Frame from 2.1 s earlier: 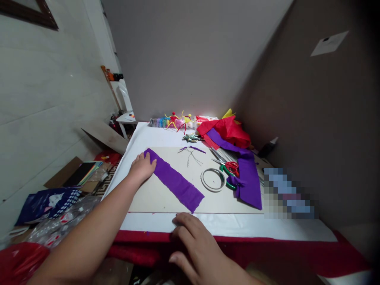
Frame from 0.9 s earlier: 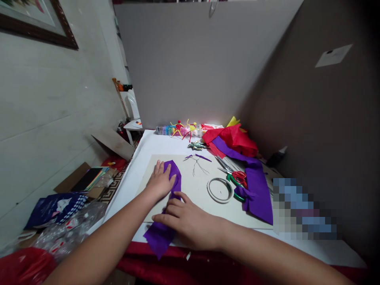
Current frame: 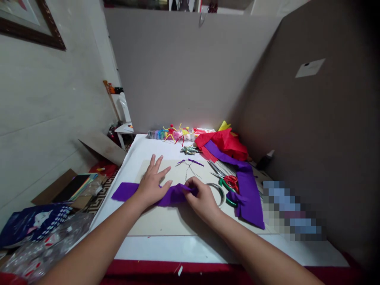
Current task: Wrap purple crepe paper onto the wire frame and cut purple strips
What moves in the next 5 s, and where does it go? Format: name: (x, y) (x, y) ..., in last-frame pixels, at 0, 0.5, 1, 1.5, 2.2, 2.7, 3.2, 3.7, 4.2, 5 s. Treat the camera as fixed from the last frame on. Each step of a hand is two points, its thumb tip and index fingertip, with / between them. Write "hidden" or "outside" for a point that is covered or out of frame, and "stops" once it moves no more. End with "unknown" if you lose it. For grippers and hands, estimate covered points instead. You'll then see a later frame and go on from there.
long purple crepe paper strip: (159, 195) (148, 200) (152, 198) (150, 200) (148, 199) (145, 200) (143, 202) (146, 201) (157, 205) (162, 204)
small red-handled scissors: (228, 180) (228, 180) (228, 180) (229, 178) (205, 186) (192, 246) (192, 184) (187, 190) (193, 188) (205, 178)
left hand: (170, 181)/(170, 168) (178, 192)/(184, 192) (178, 194)/(185, 189) (177, 194)/(185, 191) (176, 194)/(183, 193) (173, 194)/(179, 193) (174, 197)/(183, 195) (174, 193)/(179, 179) (177, 193)/(179, 194) (181, 196)/(182, 198)
right hand: (188, 191)/(185, 188) (188, 182)/(189, 176) (197, 182)/(197, 175) (229, 179)/(230, 174) (204, 190)/(203, 192) (195, 248)/(184, 247) (197, 188)/(193, 188) (199, 192)/(193, 189) (200, 190)/(196, 187) (204, 181)/(205, 178)

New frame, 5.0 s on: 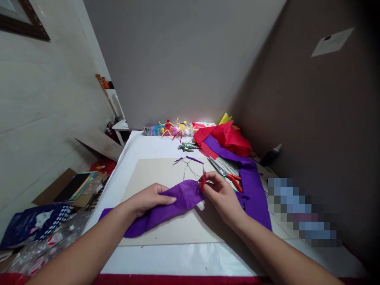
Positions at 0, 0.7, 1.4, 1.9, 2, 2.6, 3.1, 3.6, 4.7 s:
long purple crepe paper strip: (154, 212) (154, 216) (153, 219) (152, 218) (152, 219) (156, 216) (148, 199) (149, 199) (153, 204)
small red-handled scissors: (203, 180) (203, 185) (196, 195) (199, 190) (200, 189) (203, 183) (194, 201) (189, 214) (189, 214)
left hand: (177, 202)/(179, 203) (177, 205)/(178, 206) (177, 208)/(176, 211) (176, 209)/(174, 212) (176, 208)/(173, 212) (175, 206)/(175, 210) (164, 188)/(165, 192) (165, 182)/(166, 187) (169, 182)/(172, 180)
right hand: (202, 184)/(203, 180) (197, 194)/(193, 193) (191, 206)/(188, 207) (193, 199)/(191, 198) (194, 197)/(192, 197) (197, 191)/(194, 191) (203, 198)/(199, 202) (198, 184)/(199, 179) unknown

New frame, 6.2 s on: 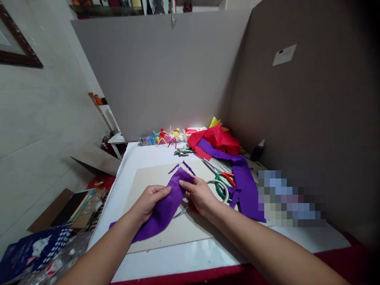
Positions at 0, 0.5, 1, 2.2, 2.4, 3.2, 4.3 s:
wire figure frame with purple-wrapped ends: (182, 169) (183, 170) (187, 169) (190, 169) stops
left hand: (172, 190)/(174, 195) (175, 197)/(176, 198) stops
right hand: (180, 182)/(179, 179) (182, 180)/(179, 179) (184, 177)/(184, 174) (186, 175)/(186, 172) (188, 172)/(186, 171) stops

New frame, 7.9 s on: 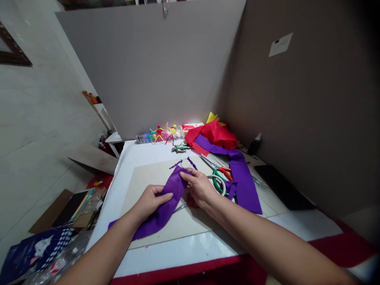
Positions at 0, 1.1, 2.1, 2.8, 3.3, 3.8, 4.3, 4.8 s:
long purple crepe paper strip: (160, 211) (159, 211) (156, 211) (154, 207) (159, 220) (160, 225) (164, 228) (163, 229)
left hand: (174, 195)/(175, 196) (173, 194)/(174, 195) (170, 193)/(170, 196) (165, 185)/(168, 187) (166, 188)/(168, 188) (162, 190)/(167, 187) (162, 184)/(167, 193) (167, 189)/(170, 195)
right hand: (184, 169)/(180, 169) (185, 168)/(181, 169) (191, 161)/(188, 160) (166, 190)/(167, 189) (173, 187)/(167, 185) (181, 194)/(166, 195) (180, 187)/(169, 190) (172, 184)/(171, 186)

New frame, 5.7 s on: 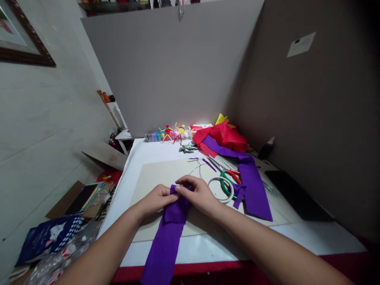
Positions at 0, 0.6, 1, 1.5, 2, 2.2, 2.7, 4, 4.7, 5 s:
long purple crepe paper strip: (168, 228) (168, 228) (166, 226) (162, 213) (158, 199) (159, 198) (159, 203) (167, 202) (168, 208) (162, 205)
left hand: (181, 196)/(176, 207) (181, 201)/(176, 210) (181, 200)/(180, 208) (178, 198)/(178, 203) (174, 189)/(173, 192) (174, 185)/(172, 192) (168, 183)/(172, 193) (155, 198)/(163, 194) (185, 180)/(182, 185) (178, 171)/(178, 178)
right hand: (178, 188)/(177, 188) (179, 185)/(176, 186) (182, 181)/(178, 183) (187, 177)/(182, 176) (180, 195)/(171, 193) (179, 192)/(173, 192) (179, 192)/(178, 192) (196, 167)/(196, 164) (192, 168)/(188, 167) (193, 168)/(191, 171)

